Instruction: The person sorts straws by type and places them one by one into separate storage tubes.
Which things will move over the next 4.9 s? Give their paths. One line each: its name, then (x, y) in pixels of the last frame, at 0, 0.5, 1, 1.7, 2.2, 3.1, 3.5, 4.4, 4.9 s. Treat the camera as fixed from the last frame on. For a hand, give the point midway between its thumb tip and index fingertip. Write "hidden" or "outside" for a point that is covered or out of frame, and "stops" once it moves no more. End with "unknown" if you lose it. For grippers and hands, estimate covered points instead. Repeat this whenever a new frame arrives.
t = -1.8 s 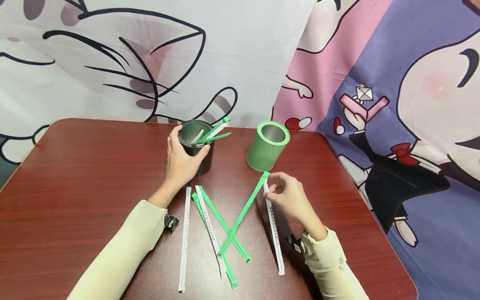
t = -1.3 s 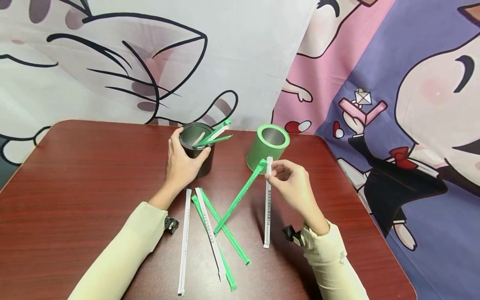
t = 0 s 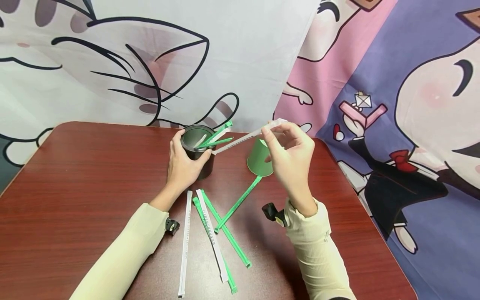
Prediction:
white paper-wrapped straw: (247, 137) (245, 129) (215, 145) stops
right hand: (265, 129) (267, 123) (241, 136) (240, 139) (249, 145) (254, 173) (250, 176) (246, 186) (248, 194)

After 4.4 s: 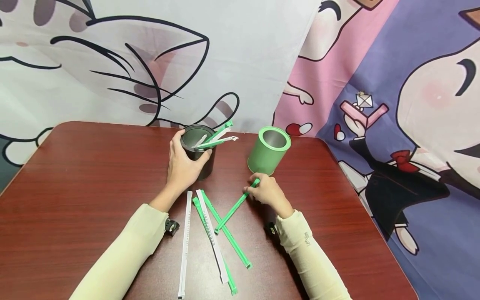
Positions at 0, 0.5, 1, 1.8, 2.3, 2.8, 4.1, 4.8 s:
green paper-wrapped straw: (237, 206) (238, 208) (257, 210) (257, 190) (262, 159) (263, 141) (207, 146) (207, 146)
right hand: (246, 186) (248, 194) (250, 191) (257, 172) (266, 154) (268, 140) (240, 143) (229, 165)

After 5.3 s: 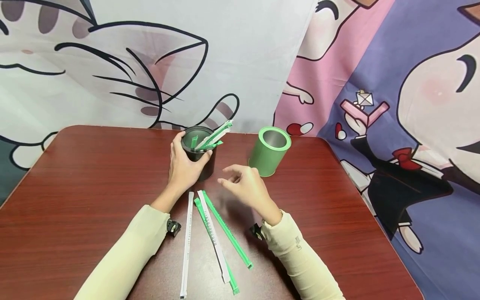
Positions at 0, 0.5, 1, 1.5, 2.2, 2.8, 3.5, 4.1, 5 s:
green paper-wrapped straw: (227, 228) (227, 228) (227, 228) (226, 229) (231, 227) (231, 203) (233, 168) (252, 140) (233, 141)
right hand: (219, 177) (212, 187) (208, 204) (211, 211) (218, 210) (222, 185) (234, 158) (261, 138) (241, 137)

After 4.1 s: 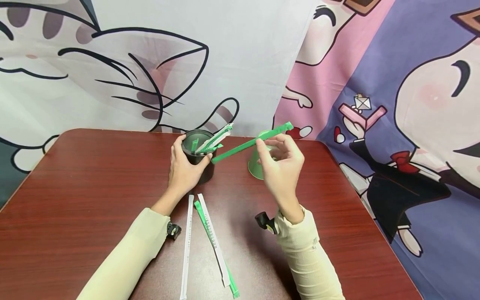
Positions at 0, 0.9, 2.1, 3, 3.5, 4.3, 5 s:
green paper-wrapped straw: (252, 142) (233, 144) (209, 147) stops
right hand: (261, 141) (241, 139) (228, 153) (216, 173) (211, 182) (202, 197) (203, 208)

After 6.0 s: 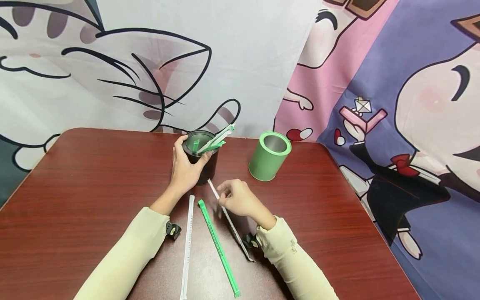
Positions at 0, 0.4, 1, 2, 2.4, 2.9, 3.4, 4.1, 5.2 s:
white paper-wrapped straw: (229, 221) (236, 212) (237, 185) (253, 144) (245, 138) (219, 148) stops
right hand: (219, 197) (228, 191) (234, 178) (264, 142) (255, 140) (228, 144) (231, 151) (224, 167) (212, 194)

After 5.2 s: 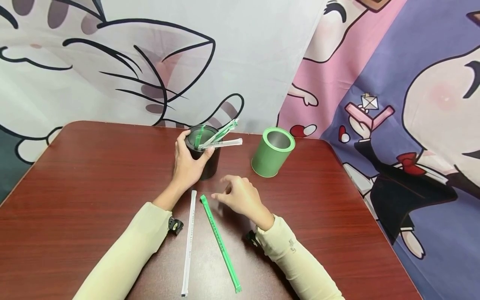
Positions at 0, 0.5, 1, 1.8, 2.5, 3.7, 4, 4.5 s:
green paper-wrapped straw: (221, 243) (221, 243) (223, 246) (240, 228) (244, 201) (257, 141) (250, 135) (225, 147)
right hand: (215, 190) (209, 210) (214, 220) (222, 202) (237, 174) (275, 137) (264, 134) (236, 137)

